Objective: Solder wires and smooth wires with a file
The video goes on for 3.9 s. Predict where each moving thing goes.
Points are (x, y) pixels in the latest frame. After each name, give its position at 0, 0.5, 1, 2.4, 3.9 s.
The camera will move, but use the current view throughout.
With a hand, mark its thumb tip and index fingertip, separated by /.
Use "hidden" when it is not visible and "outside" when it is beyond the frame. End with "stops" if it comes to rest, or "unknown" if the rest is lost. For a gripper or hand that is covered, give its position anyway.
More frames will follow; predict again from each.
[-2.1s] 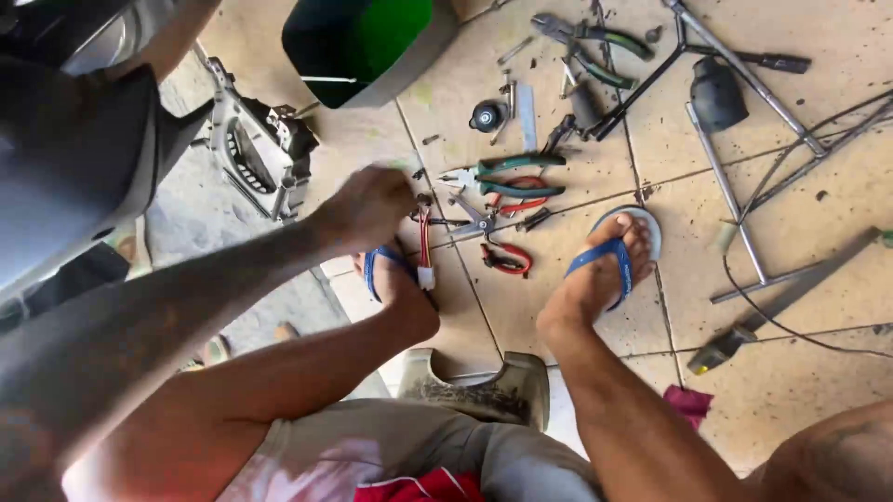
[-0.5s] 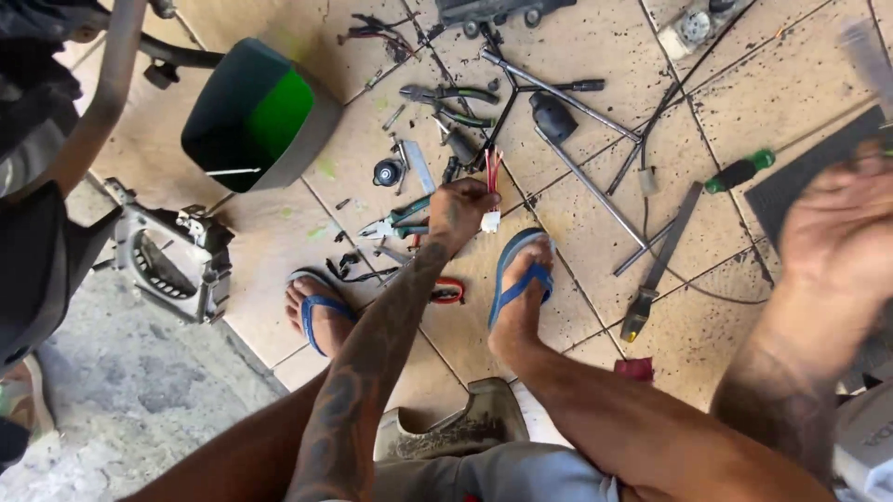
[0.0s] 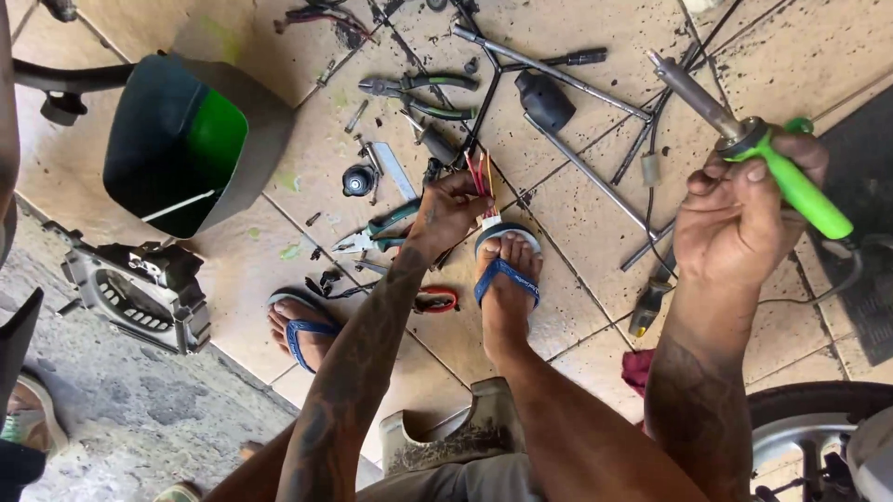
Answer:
white connector with red and orange wires: (483, 185) (475, 192) (470, 208) (481, 211) (493, 211)
green-handled soldering iron: (754, 144) (698, 167) (694, 189) (667, 200) (677, 209)
left hand: (492, 201)/(490, 196) (484, 178)/(477, 183) (438, 193)/(461, 225) (474, 212)/(467, 201) (477, 209)/(478, 188)
right hand: (751, 162)/(779, 147) (706, 180)/(726, 166) (705, 201)/(713, 192) (677, 213)/(690, 201) (685, 221)/(699, 210)

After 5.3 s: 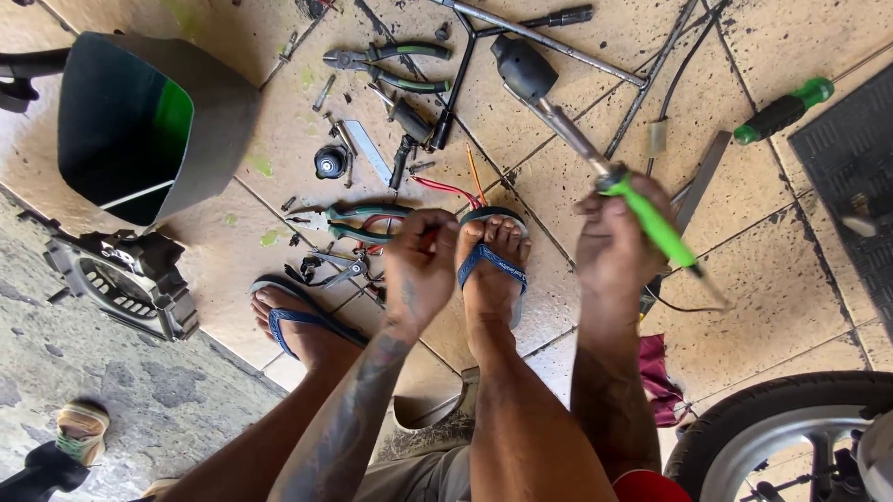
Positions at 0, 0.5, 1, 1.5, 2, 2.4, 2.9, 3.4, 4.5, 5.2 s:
green-handled soldering iron: (617, 181) (604, 197) (597, 198) (594, 200) (591, 201) (589, 206) (596, 203) (591, 205) (606, 196) (606, 198)
small red spool of solder wire: hidden (420, 234) (419, 236) (420, 235) (419, 235) (415, 233) (425, 236) (415, 235) (447, 247) (453, 248)
left hand: (450, 223)/(458, 221) (446, 209)/(453, 212) (445, 214)/(451, 216) (445, 213)/(450, 217) (449, 210)/(454, 215) (442, 210)/(448, 213) (449, 214)/(456, 217) (442, 211)/(446, 215) (480, 215)/(485, 221) (486, 217)/(489, 221)
right hand: (612, 195)/(632, 181) (610, 207)/(619, 192) (603, 209)/(617, 191) (598, 215)/(613, 195) (593, 220)/(611, 199) (586, 229)/(610, 208) (596, 218)/(619, 196) (599, 224)/(617, 210) (647, 189)/(605, 189) (646, 189)/(602, 188)

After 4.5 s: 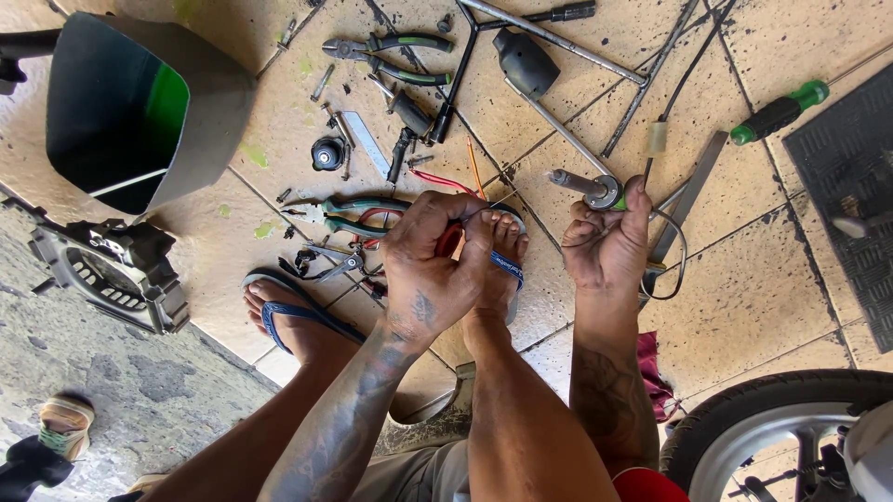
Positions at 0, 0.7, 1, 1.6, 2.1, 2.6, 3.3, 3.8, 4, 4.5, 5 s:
green-handled soldering iron: (604, 192) (605, 195) (603, 191) (582, 160) (550, 168) stops
small red spool of solder wire: (448, 240) (453, 241) (449, 237) (398, 195) (405, 187) (403, 184) (407, 183) (407, 180) (407, 181) (415, 175) (413, 175)
left hand: (482, 208)/(487, 214) (488, 211)/(490, 215) (479, 207)/(486, 214) (418, 177)/(422, 179) (423, 171)/(427, 172) (420, 171)/(428, 172) (426, 168)/(431, 169) (428, 165)/(433, 167) (424, 165)/(432, 166) (434, 161)/(439, 162) (433, 161)/(437, 162)
right hand: (646, 186)/(604, 185) (645, 186)/(601, 184) (643, 186)/(604, 183) (588, 173)/(599, 156) (557, 179)/(569, 165) (553, 181)/(567, 169) (551, 182)/(567, 171) (547, 185)/(566, 170) (546, 187)/(567, 171) (545, 190)/(569, 173) (546, 188)/(572, 176)

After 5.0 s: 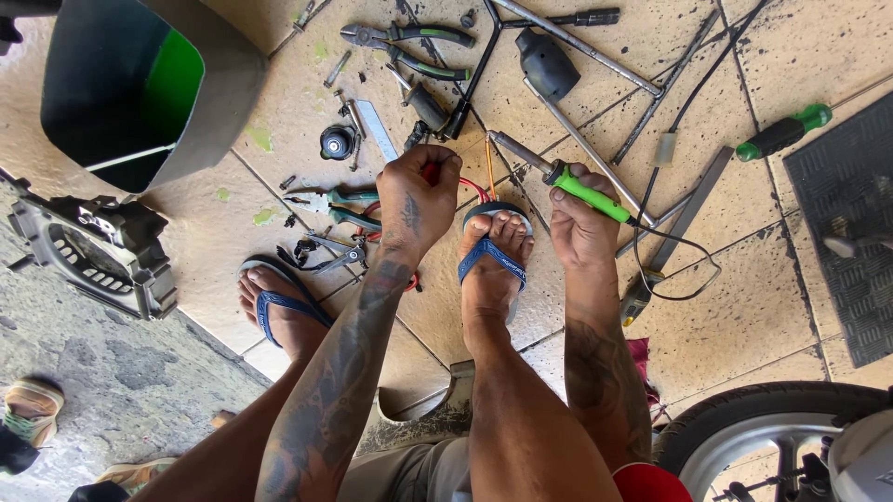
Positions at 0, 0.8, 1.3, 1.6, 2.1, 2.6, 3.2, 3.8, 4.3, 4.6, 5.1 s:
small red spool of solder wire: (430, 173) (426, 171) (427, 170) (431, 170) (432, 170) (440, 165) (444, 162) (446, 159) (450, 154) stops
left hand: (452, 160)/(455, 161) (447, 163)/(449, 163) (447, 161)/(453, 164) (451, 161)/(455, 163) (452, 161)/(458, 162) (458, 156)/(463, 158) (465, 154)/(468, 155) (469, 151)/(472, 151) (472, 146)/(474, 148) stops
right hand: (557, 194)/(584, 184) (576, 191)/(592, 173) (566, 192)/(583, 180) stops

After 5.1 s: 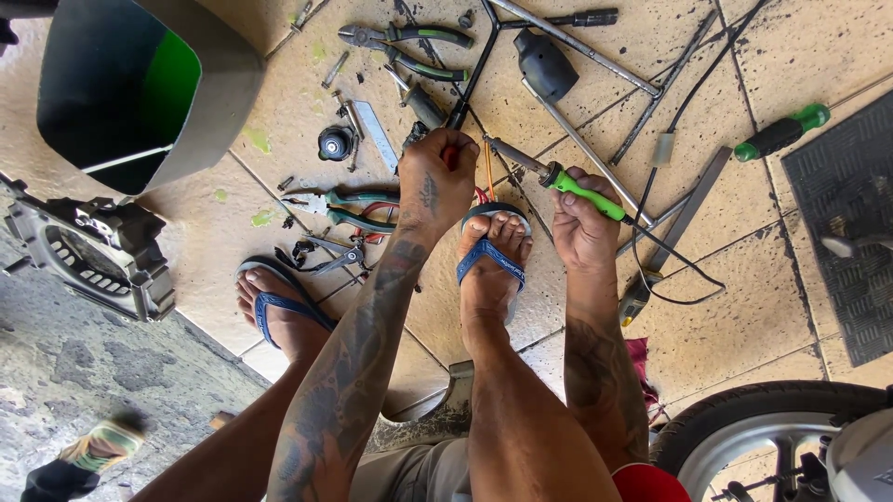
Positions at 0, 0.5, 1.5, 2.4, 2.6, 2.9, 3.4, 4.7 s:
green-handled soldering iron: (555, 177) (559, 175) (558, 173) (620, 162) (606, 162) (561, 169) (569, 161) (560, 170)
small red spool of solder wire: (451, 156) (448, 156) (422, 174) (458, 242) (478, 248) (501, 255) (490, 242) (430, 187)
left hand: (473, 149)/(474, 150) (471, 148)/(473, 148) (443, 161)/(451, 161) (472, 203)/(475, 204) (496, 205)/(497, 207) (520, 215)/(516, 212) (533, 230)/(532, 221) (455, 170)/(458, 176)
right hand: (565, 196)/(581, 184) (566, 194)/(583, 182) (566, 191)/(583, 179) (650, 190)/(647, 169) (624, 202)/(612, 192) (532, 224)/(574, 208) (543, 205)/(580, 200) (583, 187)/(587, 177)

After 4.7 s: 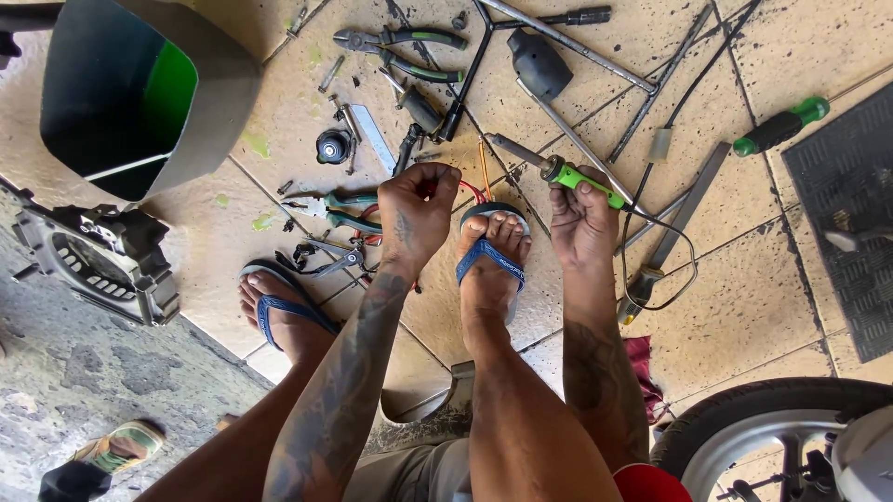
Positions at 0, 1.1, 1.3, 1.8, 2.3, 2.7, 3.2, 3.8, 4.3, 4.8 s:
small red spool of solder wire: (427, 190) (430, 186) (430, 184) (426, 183) (430, 181) (435, 178) (440, 172) (442, 168) stops
left hand: (451, 172)/(455, 178) (456, 170)/(459, 177) (457, 169)/(459, 176) (454, 168)/(456, 174) (458, 167)/(459, 175) (461, 164)/(465, 170) (468, 160)/(470, 166) (471, 158)/(472, 164) stops

